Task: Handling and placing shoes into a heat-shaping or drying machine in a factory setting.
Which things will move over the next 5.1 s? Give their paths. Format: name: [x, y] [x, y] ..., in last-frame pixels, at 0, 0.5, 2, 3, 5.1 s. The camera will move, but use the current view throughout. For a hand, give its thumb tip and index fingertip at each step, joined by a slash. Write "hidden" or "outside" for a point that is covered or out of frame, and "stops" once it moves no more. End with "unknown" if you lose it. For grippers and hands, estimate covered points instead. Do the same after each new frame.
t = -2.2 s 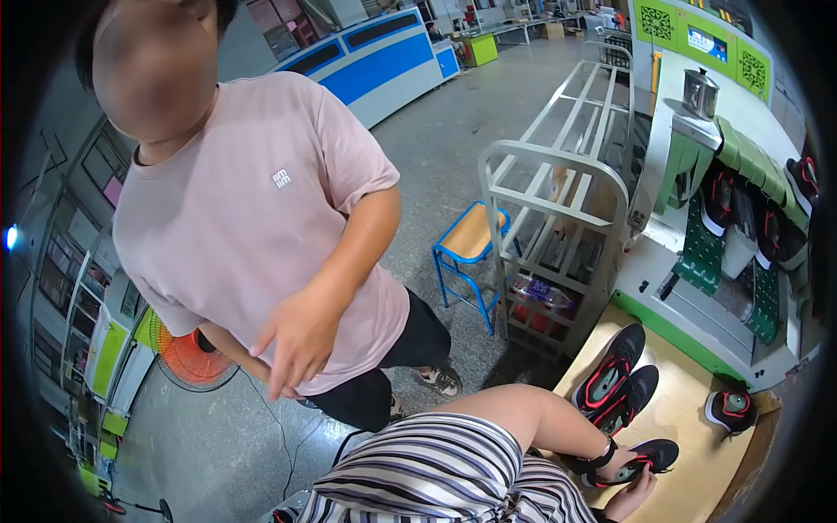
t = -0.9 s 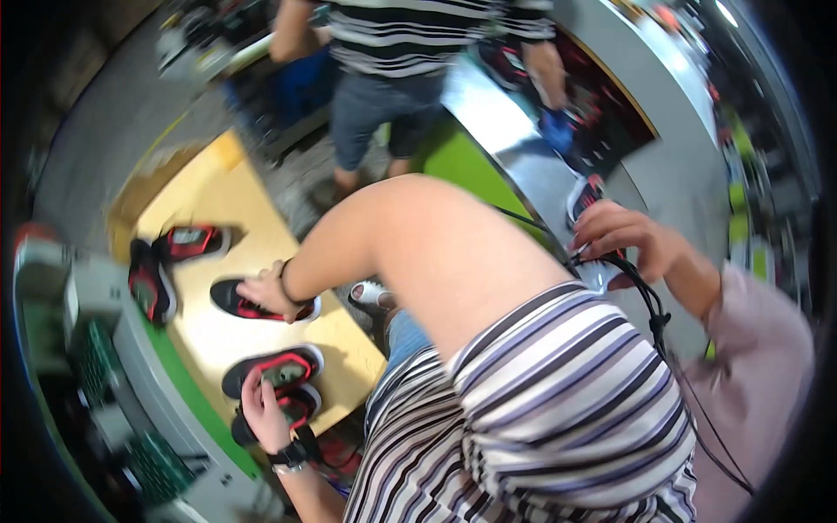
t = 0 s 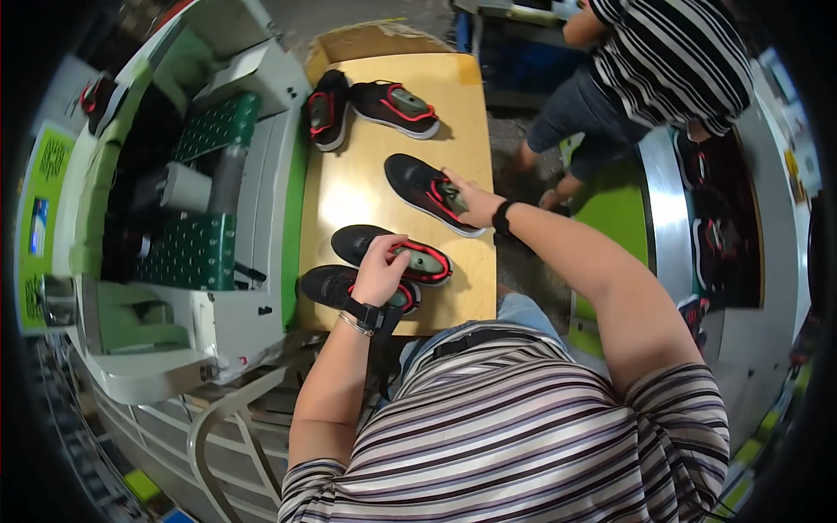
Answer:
black sneaker with red trim: [391, 254] [382, 251] [382, 251] [372, 258] [420, 274]
black sneaker with red trim: [433, 194] [416, 203] [399, 201] [399, 201] [390, 192]
black sneaker with red trim: [395, 109] [395, 109] [444, 191] [454, 195] [454, 195]
left hand: [407, 255]/[404, 239] [448, 215]/[399, 208] [392, 234]/[368, 213] [382, 301]/[337, 285] [393, 195]/[363, 201]
right hand: [457, 221]/[444, 167] [431, 149]/[432, 138] [471, 194]/[457, 188] [411, 284]/[378, 249] [453, 290]/[431, 261]

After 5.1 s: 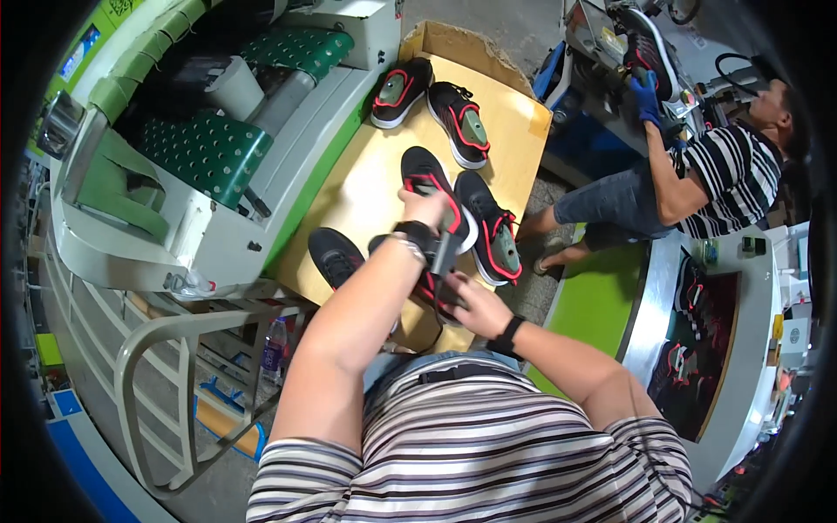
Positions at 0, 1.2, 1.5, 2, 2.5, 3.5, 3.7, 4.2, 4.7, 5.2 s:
black sneaker with red trim: [340, 261] [350, 275] [360, 262] [361, 241] stops
black sneaker with red trim: [425, 282] [287, 43] [287, 43] [287, 43] [287, 43] [287, 43] [287, 43] [287, 43] [287, 43] hidden
black sneaker with red trim: [437, 194] [209, 112] [209, 112] [209, 112] [209, 112] [209, 112] [209, 112] [209, 112] [209, 112] hidden
black sneaker with red trim: [488, 226] [481, 224] [401, 238] [411, 239] [404, 234] [409, 240] [411, 241] [401, 230] [204, 148] [194, 135]
black sneaker with red trim: [459, 124] [459, 124] [459, 124] [457, 121] [452, 240] [453, 240] [453, 241] [453, 235] [352, 65] [294, 26]
black sneaker with red trim: hidden [491, 108] [491, 108] [491, 108] [491, 108] [491, 108] [491, 108] [491, 108] [491, 108] [472, 120]
left hand: [432, 197]/[400, 188] [363, 277]/[313, 242] [388, 293]/[333, 269] [446, 287]/[393, 245] [437, 276]/[395, 238] [416, 258]/[413, 239] [421, 263]/[392, 229] [397, 237]/[367, 206] [200, 131]/[155, 137] [191, 120]/[158, 121]
right hand: [442, 312]/[435, 275] [483, 257]/[507, 214] [415, 285]/[429, 230] [468, 127]/[486, 111] [479, 247]/[487, 249] [469, 240]/[470, 229] [466, 235]/[478, 222] [454, 287]/[473, 249] [382, 93]/[395, 67] [475, 108]/[491, 83]

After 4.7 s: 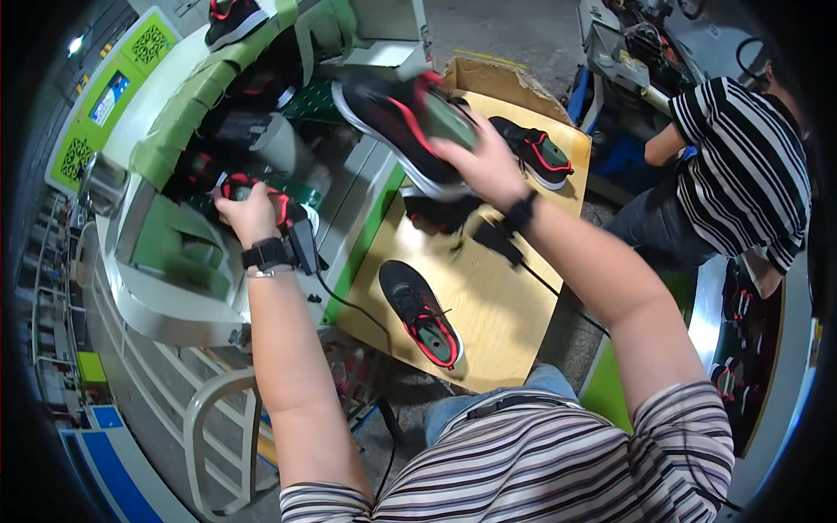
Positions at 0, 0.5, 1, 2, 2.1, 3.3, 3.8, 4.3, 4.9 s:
black sneaker with red trim: [268, 207] [256, 191] [268, 193] [268, 193] [268, 193] [268, 193] [268, 193] [268, 193] hidden
black sneaker with red trim: [405, 131] [343, 93] [343, 93] [343, 93] [343, 93] [343, 93] [343, 93] [343, 93] hidden
black sneaker with red trim: [534, 150] [521, 156] [539, 257] [535, 268] [535, 268] [541, 272] [535, 267] [449, 109] [329, 93]
black sneaker with red trim: [438, 212] [438, 212] [438, 212] [485, 287] [485, 288] [483, 293] [481, 283] [288, 205] [248, 198]
left hand: [259, 184]/[214, 188] [248, 172]/[215, 171] [432, 209]/[397, 190] [480, 323]/[504, 321] [484, 318]/[510, 316] [477, 284]/[475, 265] [502, 327]/[467, 280] [303, 218]/[230, 204] [261, 172]/[205, 188]
right hand: [435, 148]/[444, 118] [523, 145]/[536, 117] [554, 287]/[570, 262] [540, 285]/[560, 257] [544, 282]/[564, 255] [557, 256]/[569, 247] [527, 311]/[559, 273] [471, 123]/[473, 91] [528, 180]/[528, 151]

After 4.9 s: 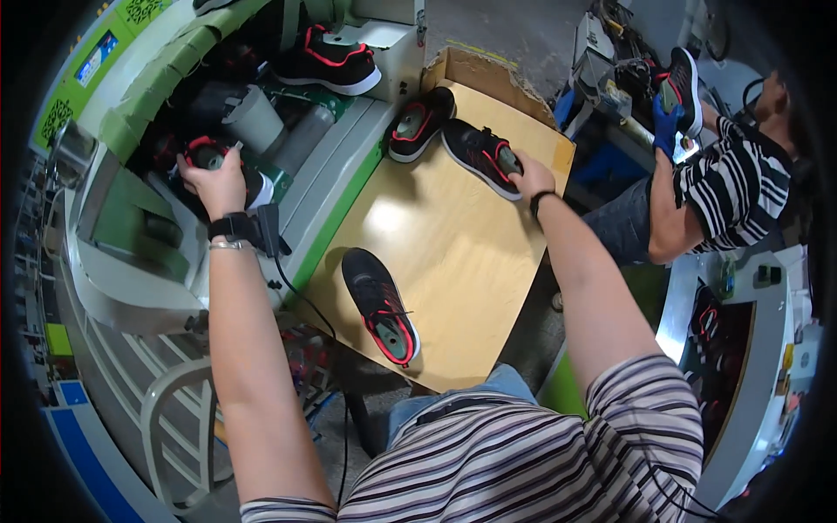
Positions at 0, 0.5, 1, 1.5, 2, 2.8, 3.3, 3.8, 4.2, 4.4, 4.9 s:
black sneaker with red trim: [381, 306] [386, 300] [387, 301] [384, 302] [376, 275] [393, 109] [325, 57] stops
black sneaker with red trim: [421, 124] [421, 124] [421, 124] [421, 124] [421, 124] [421, 124] [421, 124] [421, 124] [441, 116] [453, 129] [461, 307]
black sneaker with red trim: [220, 170] [203, 148] [203, 148] [203, 148] [203, 148] [203, 148] [203, 148] [203, 148] hidden hidden hidden
black sneaker with red trim: [484, 158] [459, 305] [462, 307] [461, 307] [442, 297] [264, 184] [244, 180] [221, 160] stops
black sneaker with red trim: hidden hidden hidden hidden [406, 206] [406, 206] [406, 206] [373, 223] [370, 224] [369, 220] [407, 279]
left hand: [234, 144]/[176, 157] [419, 337]/[370, 299] [413, 334]/[368, 293] [492, 338]/[451, 279] [433, 296]/[409, 257] [270, 170]/[226, 146] [248, 158]/[190, 149] [408, 295]/[361, 224] [365, 288]/[349, 241] [362, 267]/[345, 223] [428, 339]/[393, 306]
right hand: [510, 179]/[514, 149] [497, 322]/[496, 322] [488, 328]/[485, 322] [481, 325]/[474, 311] [465, 302]/[464, 275] [444, 114]/[445, 58] [398, 49]/[417, 37] [376, 201]/[391, 209] [406, 124]/[432, 98] [462, 143]/[473, 116] [489, 311]/[490, 287]

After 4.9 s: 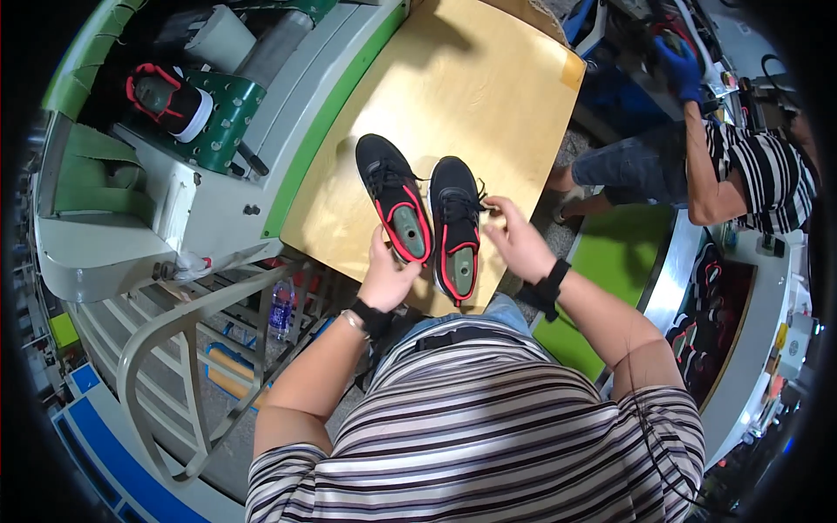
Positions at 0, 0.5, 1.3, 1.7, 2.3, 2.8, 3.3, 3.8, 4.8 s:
black sneaker with red trim: [395, 196] [396, 200] [399, 195] [393, 198] [391, 196] [393, 196] [393, 195] [386, 195] [378, 224]
black sneaker with red trim: hidden [501, 59] [501, 59] [499, 50] [504, 190] [505, 215] [510, 220] [492, 214] [535, 189]
left hand: [421, 262]/[381, 228] [392, 227]/[369, 196] [397, 232]/[400, 217] [382, 199]/[382, 191] [378, 203]/[388, 179] [415, 200]/[399, 172] [416, 200]/[403, 173] [409, 200]/[395, 177] [427, 146]/[390, 128]
right hand: [487, 230]/[487, 204] [472, 251]/[468, 233] [474, 254]/[474, 235] [514, 91]/[519, 72] [498, 249]/[521, 234] [516, 179]/[527, 171] [514, 230]/[515, 219] [517, 206]/[520, 187] [529, 233]/[553, 195]

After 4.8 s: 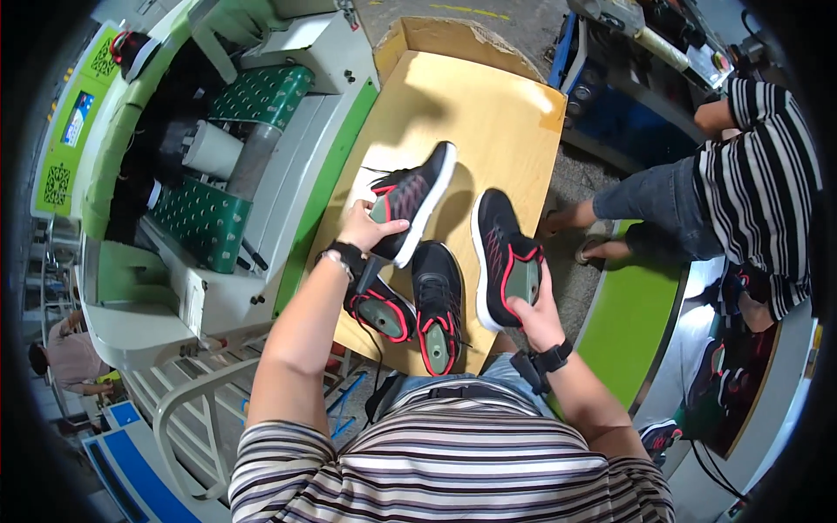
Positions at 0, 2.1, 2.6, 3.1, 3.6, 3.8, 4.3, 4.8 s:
black sneaker with red trim: [378, 302] [378, 302] [378, 302] [378, 302] [365, 291] stops
black sneaker with red trim: [505, 258] [505, 236] [336, 180] [208, 110] stops
black sneaker with red trim: [412, 203] [385, 202] [232, 229] [168, 221] stops
black sneaker with red trim: hidden hidden [395, 124] [456, 214] [490, 270] [494, 281] [494, 284] [498, 271]
left hand: [405, 224]/[373, 208] [388, 211]/[351, 180] [243, 263]/[205, 244] [288, 280]/[246, 246] [382, 313]/[343, 291] [380, 308]/[340, 285] [444, 306]/[433, 271] [522, 305]/[488, 249]
right hand: [510, 300]/[536, 254] [502, 277]/[536, 242] [391, 214]/[407, 139] [328, 93]/[337, 53] [490, 278]/[513, 238] [486, 239]/[510, 222] [517, 315]/[524, 308] [508, 262]/[523, 251]

